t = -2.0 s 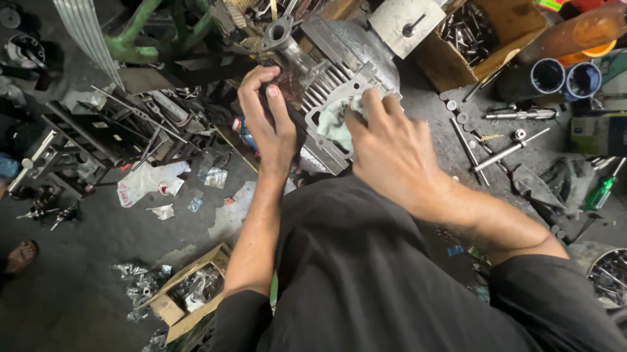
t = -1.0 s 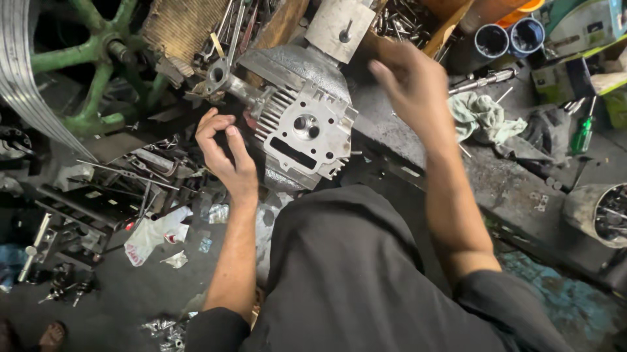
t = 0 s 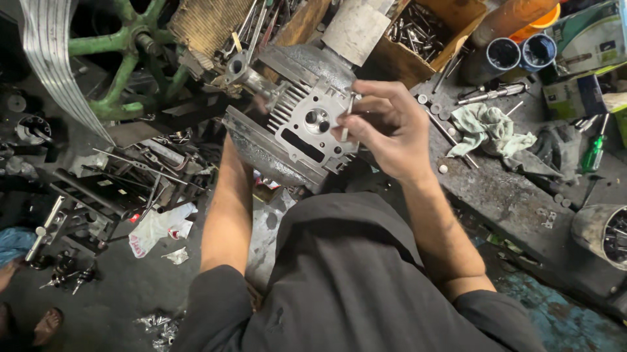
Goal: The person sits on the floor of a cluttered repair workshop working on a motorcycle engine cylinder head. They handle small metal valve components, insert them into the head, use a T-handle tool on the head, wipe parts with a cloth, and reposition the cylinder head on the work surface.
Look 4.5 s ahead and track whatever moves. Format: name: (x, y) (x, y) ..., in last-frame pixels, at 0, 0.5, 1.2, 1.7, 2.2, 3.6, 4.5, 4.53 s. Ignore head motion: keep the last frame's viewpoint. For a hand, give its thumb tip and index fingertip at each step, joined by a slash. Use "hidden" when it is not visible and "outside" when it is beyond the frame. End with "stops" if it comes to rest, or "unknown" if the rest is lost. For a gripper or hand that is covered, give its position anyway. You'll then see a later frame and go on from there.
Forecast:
steel engine valve: (348, 117) (319, 113) (321, 122) (320, 118) (315, 120) (319, 118) hidden hidden
right hand: (352, 120)/(360, 85) (328, 107)/(345, 116) (331, 154)/(326, 134) (317, 141)/(325, 129) (308, 144)/(317, 126) (316, 138)/(322, 127) (334, 150)/(338, 132) (368, 161)/(373, 143)

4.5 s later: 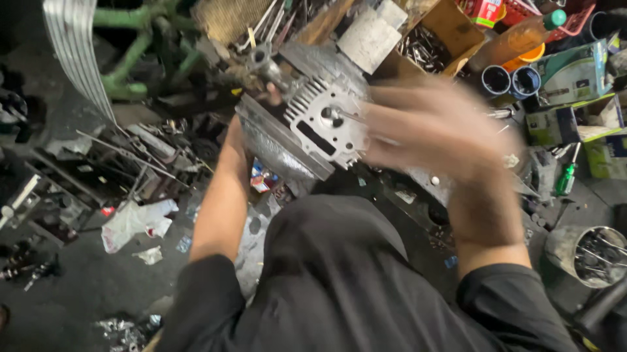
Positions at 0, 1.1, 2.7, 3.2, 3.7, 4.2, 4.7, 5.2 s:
pale green cloth rag: (477, 152) (477, 152) (477, 152) (477, 152) (477, 152) (477, 152) (477, 152) (626, 150)
steel engine valve: hidden (424, 143) hidden (410, 119) (400, 158) (365, 224) (391, 204) (449, 185)
left hand: (264, 83)/(275, 87) (244, 96)/(234, 92) (226, 113)/(207, 108) (232, 100)/(215, 86) (235, 158)/(223, 158) (335, 240)/(328, 217) (389, 206)/(390, 193) (436, 184)/(448, 184)
right hand: (379, 158)/(386, 141) (414, 141)/(408, 135) (366, 108)/(373, 103) (390, 122)/(397, 115) (391, 162)/(395, 155) (369, 224)/(367, 213) (429, 193)/(427, 178) outside

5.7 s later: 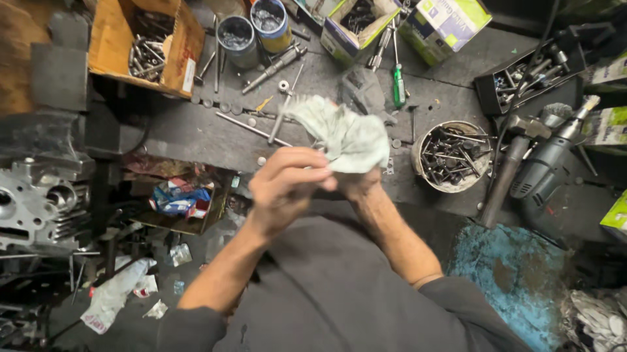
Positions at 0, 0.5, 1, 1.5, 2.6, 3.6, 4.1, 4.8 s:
pale green cloth rag: (345, 135) (379, 117) (385, 125) (404, 121) (306, 196) (290, 127) stops
steel engine valve: (319, 150) hidden hidden hidden hidden (167, 267) (97, 295) (140, 274)
left hand: (325, 176)/(322, 173) (376, 160)/(385, 150) (348, 136)/(353, 144) (330, 190)/(349, 178) (278, 216)/(276, 197) (168, 276)/(186, 268) (111, 291)/(86, 280) (106, 289)/(92, 307)
right hand: (372, 133)/(340, 113) (347, 163)/(352, 150) (399, 125)/(369, 104) (408, 106)/(400, 104) (317, 198)/(300, 186) (112, 199)/(64, 193) (107, 169)/(83, 187) (208, 238)/(155, 219)

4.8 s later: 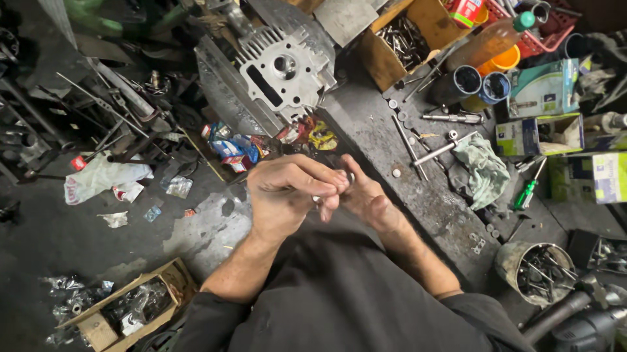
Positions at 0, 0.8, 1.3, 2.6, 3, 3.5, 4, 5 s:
steel engine valve: (333, 190) (345, 190) (357, 187) (358, 178) (349, 172) (353, 172) (349, 173) (384, 189)
left hand: (332, 184)/(326, 190) (343, 183)/(335, 191) (356, 184)/(351, 188) (360, 182)/(347, 178) (349, 179)/(335, 174) (356, 178)/(342, 170) (348, 178)/(332, 171) (373, 191)/(382, 184)
right hand: (388, 201)/(345, 157) (342, 210)/(342, 186) (362, 201)/(369, 168) (354, 192)/(369, 157) (366, 170)/(361, 158) (369, 175)/(376, 159) (383, 150)/(381, 152) (492, 156)/(498, 153)

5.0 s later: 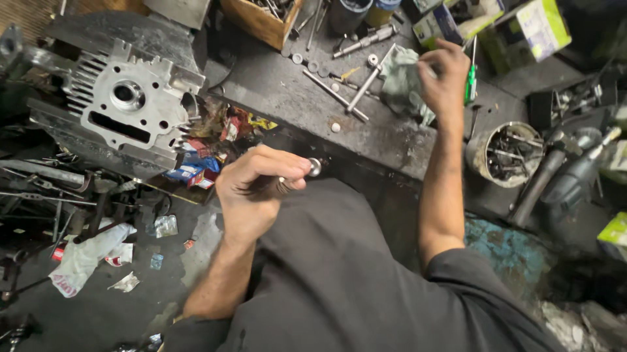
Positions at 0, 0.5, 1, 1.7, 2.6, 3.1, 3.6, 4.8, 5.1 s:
pale green cloth rag: (404, 80) (359, 109) (332, 159) (392, 116) (404, 106) stops
steel engine valve: (304, 171) (318, 163) (314, 158) (296, 186) (234, 206) (263, 195) (268, 195) (222, 218) (212, 222)
grimy squeeze bottle with nozzle: outside outside outside outside outside outside hidden (198, 10) outside
left hand: (296, 176)/(295, 170) (316, 164)/(314, 160) (318, 185)/(324, 180) (291, 208)/(298, 210) (249, 216)/(222, 214) (272, 201)/(254, 194) (277, 196)/(262, 194) (228, 218)/(217, 215) (217, 222)/(207, 220)
right hand: (419, 63)/(424, 58) (380, 111)/(352, 76) (334, 181)/(319, 182) (390, 96)/(396, 91) outside outside unknown

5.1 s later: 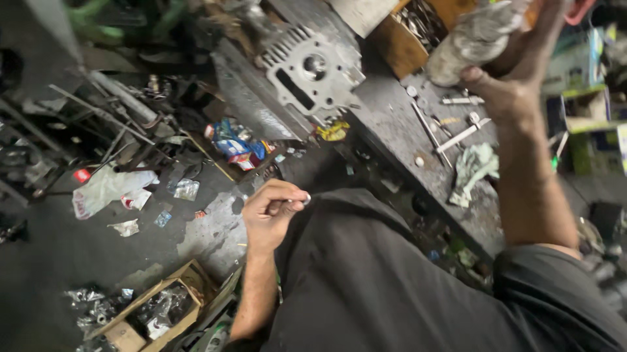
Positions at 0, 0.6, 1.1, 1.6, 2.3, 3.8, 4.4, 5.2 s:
pale green cloth rag: (474, 171) (474, 171) (561, 152) (336, 37) (367, 93) (540, 169) stops
steel engine valve: (300, 198) (337, 185) (335, 190) (333, 195) (284, 192) (297, 198) (292, 201) (300, 197)
grimy squeeze bottle with nozzle: (474, 43) (395, 108) (395, 108) hidden hidden (436, 72) (400, 50) (407, 48)
left hand: (303, 201)/(297, 195) (339, 188)/(332, 179) (367, 188)/(378, 181) (343, 196)/(340, 188) (292, 192)/(285, 187) (297, 198)/(288, 192) (293, 200)/(286, 195) (302, 195)/(296, 188)
right hand: (451, 79)/outside (433, 142)/(468, 119) (606, 187)/(608, 157) (370, 57)/(356, 27) (390, 113)/(367, 76) (428, 77)/(461, 57) (416, 77)/(370, 79) (415, 65)/(371, 74)

